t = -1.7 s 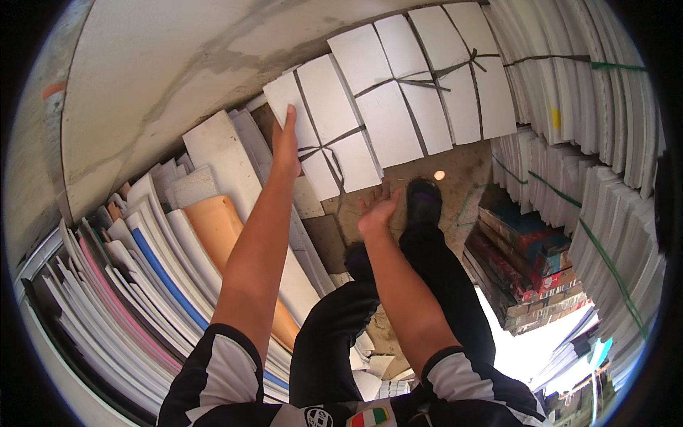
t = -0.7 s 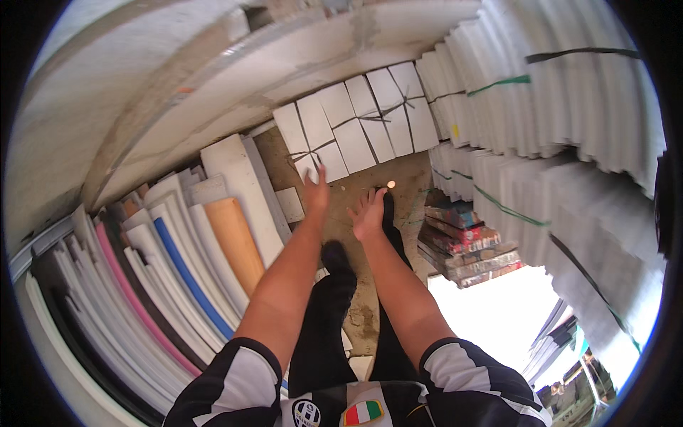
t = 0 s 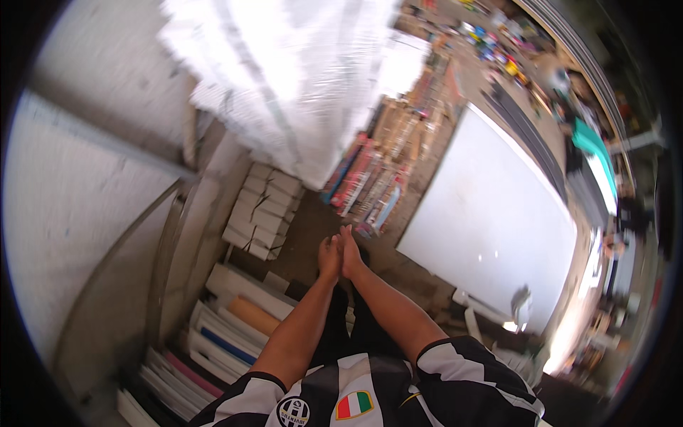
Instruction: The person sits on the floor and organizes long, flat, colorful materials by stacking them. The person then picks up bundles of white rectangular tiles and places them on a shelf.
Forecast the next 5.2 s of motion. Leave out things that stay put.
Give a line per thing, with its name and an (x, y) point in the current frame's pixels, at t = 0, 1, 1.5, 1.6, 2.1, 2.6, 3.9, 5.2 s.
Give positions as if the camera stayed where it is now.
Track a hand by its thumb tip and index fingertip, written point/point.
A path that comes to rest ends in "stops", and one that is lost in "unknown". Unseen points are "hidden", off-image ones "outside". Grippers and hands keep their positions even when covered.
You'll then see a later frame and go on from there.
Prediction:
white bundle with green tie: hidden (498, 358) (498, 358) (498, 358) (498, 358) (498, 358) (505, 355) (529, 299)
left hand: (335, 236)/(329, 237) (492, 325)/(486, 323) (509, 337)/(504, 337) (511, 337)/(506, 337) (529, 345)/(522, 342) (521, 355)/(516, 352) (506, 355)/(507, 352) (538, 306)/(534, 306)
right hand: (350, 225)/(339, 227) (505, 330)/(490, 319) (520, 350)/(508, 340) (521, 351)/(509, 342) (529, 357)/(518, 350) (521, 361)/(510, 357) (498, 361)/(490, 364) (528, 307)/(542, 291)

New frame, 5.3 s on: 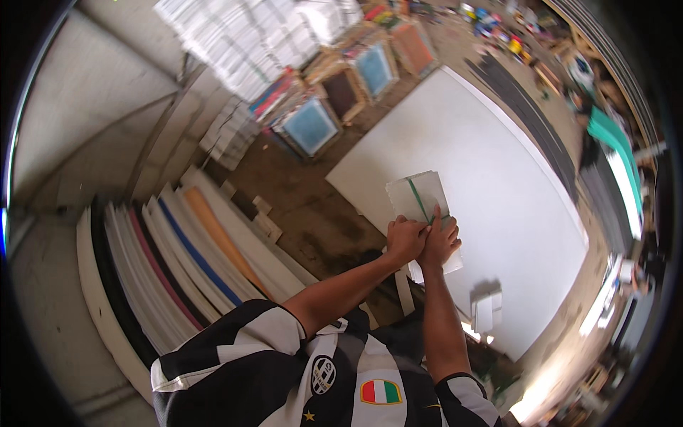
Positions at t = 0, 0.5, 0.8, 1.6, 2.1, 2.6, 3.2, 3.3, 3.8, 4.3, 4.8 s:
white bundle with green tie: (424, 221) (303, 175) (254, 182) (201, 175) (209, 175) (208, 172) (207, 173) (208, 173) (211, 174) stops
left hand: (428, 230)/(425, 230) (294, 179)/(279, 185) (243, 184)/(237, 188) (194, 178)/(190, 181) (204, 178)/(201, 180) (201, 178)/(203, 181) (202, 176)/(202, 179) (204, 176)/(203, 179) (216, 192)/(225, 200) (223, 195)/(225, 188) (225, 193)/(226, 187)
right hand: (423, 231)/(441, 207) (300, 190)/(300, 154) (252, 189)/(259, 153) (206, 179)/(212, 161) (213, 180)/(219, 166) (209, 177)/(214, 161) (211, 177)/(212, 160) (212, 176)/(213, 160) (201, 173)/(202, 163) (203, 178)/(205, 169) (202, 174)/(206, 169)

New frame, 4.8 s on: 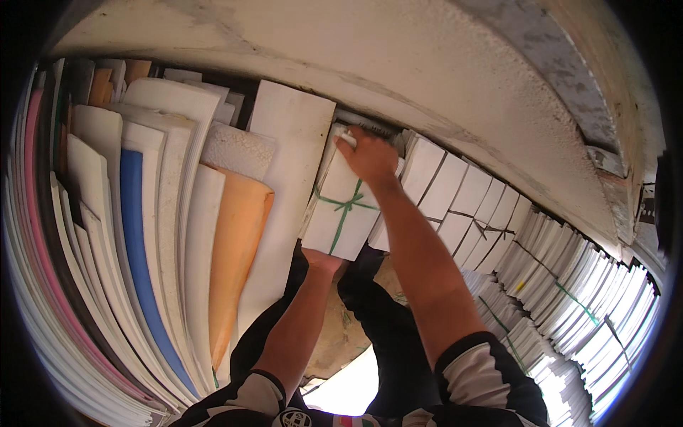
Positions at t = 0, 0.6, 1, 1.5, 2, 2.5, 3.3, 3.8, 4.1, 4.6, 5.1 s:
white bundle with green tie: (347, 197) (354, 185) (357, 179) (353, 174) stops
left hand: (310, 226)/(325, 211) (319, 199)/(333, 184) (320, 193)/(336, 178) (308, 231)/(319, 230) (444, 377)/(436, 358) outside outside outside outside outside (242, 408)/(247, 401)
right hand: (336, 145)/(355, 135) (336, 158)/(354, 130) (333, 154)/(350, 125) (343, 220)/(368, 187) (423, 396)/(463, 379) outside outside unknown

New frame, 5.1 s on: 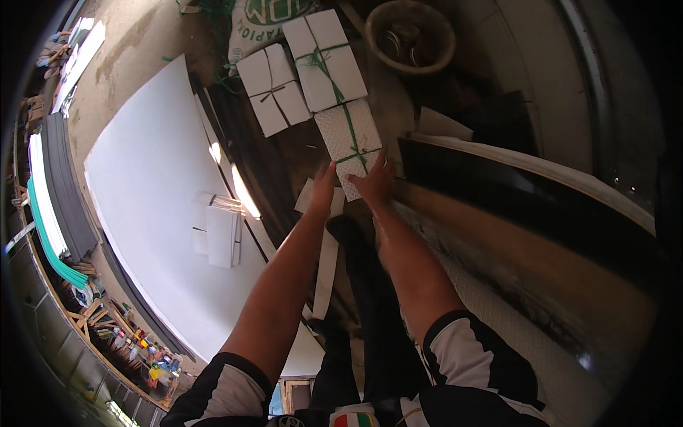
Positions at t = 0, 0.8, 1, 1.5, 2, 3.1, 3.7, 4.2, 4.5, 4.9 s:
embossed white bundle with green tie: (350, 147) (311, 201) (276, 235) (220, 353) (248, 425) outside outside (380, 425) (376, 420) (374, 415)
left hand: (333, 163)/(326, 165) (302, 220)/(283, 214) (271, 261)/(257, 251) (215, 374)/(220, 349) outside/(254, 419) outside outside (384, 423)/(390, 419) (379, 417)/(386, 412) (376, 412)/(383, 409)
right hand: (349, 177)/(382, 150) (326, 211)/(335, 203) (297, 243)/(305, 226) (233, 365)/(234, 345) (246, 426)/(236, 411) outside outside (372, 425)/(369, 423) (369, 421)/(366, 418) (365, 416)/(362, 414)

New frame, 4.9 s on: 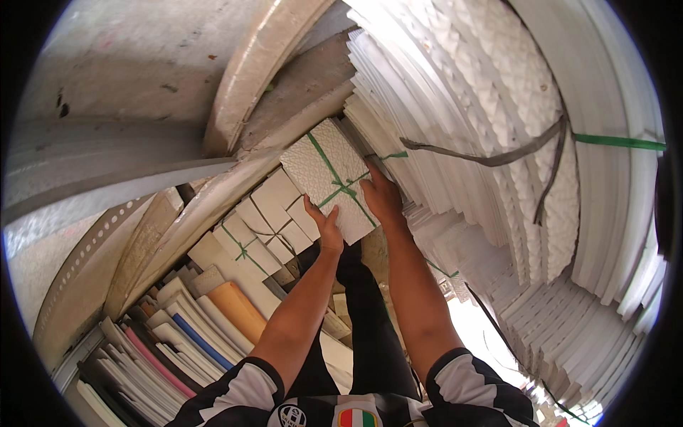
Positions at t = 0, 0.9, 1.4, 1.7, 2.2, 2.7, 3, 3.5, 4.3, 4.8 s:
embossed white bundle with green tie: (333, 181) (338, 175) (340, 166) (340, 166) hidden hidden hidden hidden hidden hidden
left hand: (335, 205)/(306, 191) (296, 159)/(319, 158) (355, 244)/(356, 242) (432, 308)/(423, 303) (473, 381)/(465, 371) (464, 411)/(458, 401) (461, 413)/(456, 405) outside/(453, 425) outside outside
right hand: (365, 180)/(369, 160) (386, 208)/(373, 205) (400, 267)/(398, 255) (448, 322)/(439, 299) (473, 399)/(469, 384) outside/(459, 417) outside/(456, 422) outside outside outside

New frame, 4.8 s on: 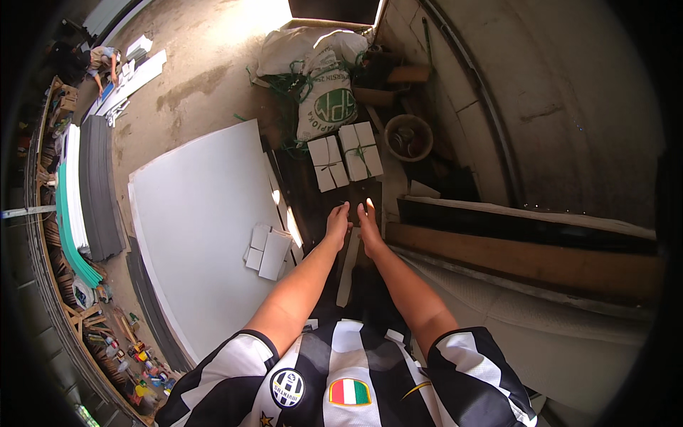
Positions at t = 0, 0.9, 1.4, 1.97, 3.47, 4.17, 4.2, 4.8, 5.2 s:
white bundle with green tie: (361, 151) (358, 155) (358, 156) (353, 142) (267, 329) (320, 399) (322, 402) outside outside
left hand: (347, 202)/(349, 207) (351, 135)/(338, 126) (350, 136)/(339, 135) (316, 130)/(303, 138) (278, 351)/(285, 347) (343, 409)/(348, 398) (345, 411)/(350, 400) outside outside
right hand: (361, 203)/(369, 200) (367, 171)/(378, 177) (370, 177)/(379, 184) (376, 139)/(391, 131) (248, 313)/(228, 291) (298, 395)/(281, 391) (301, 398)/(284, 394) outside outside

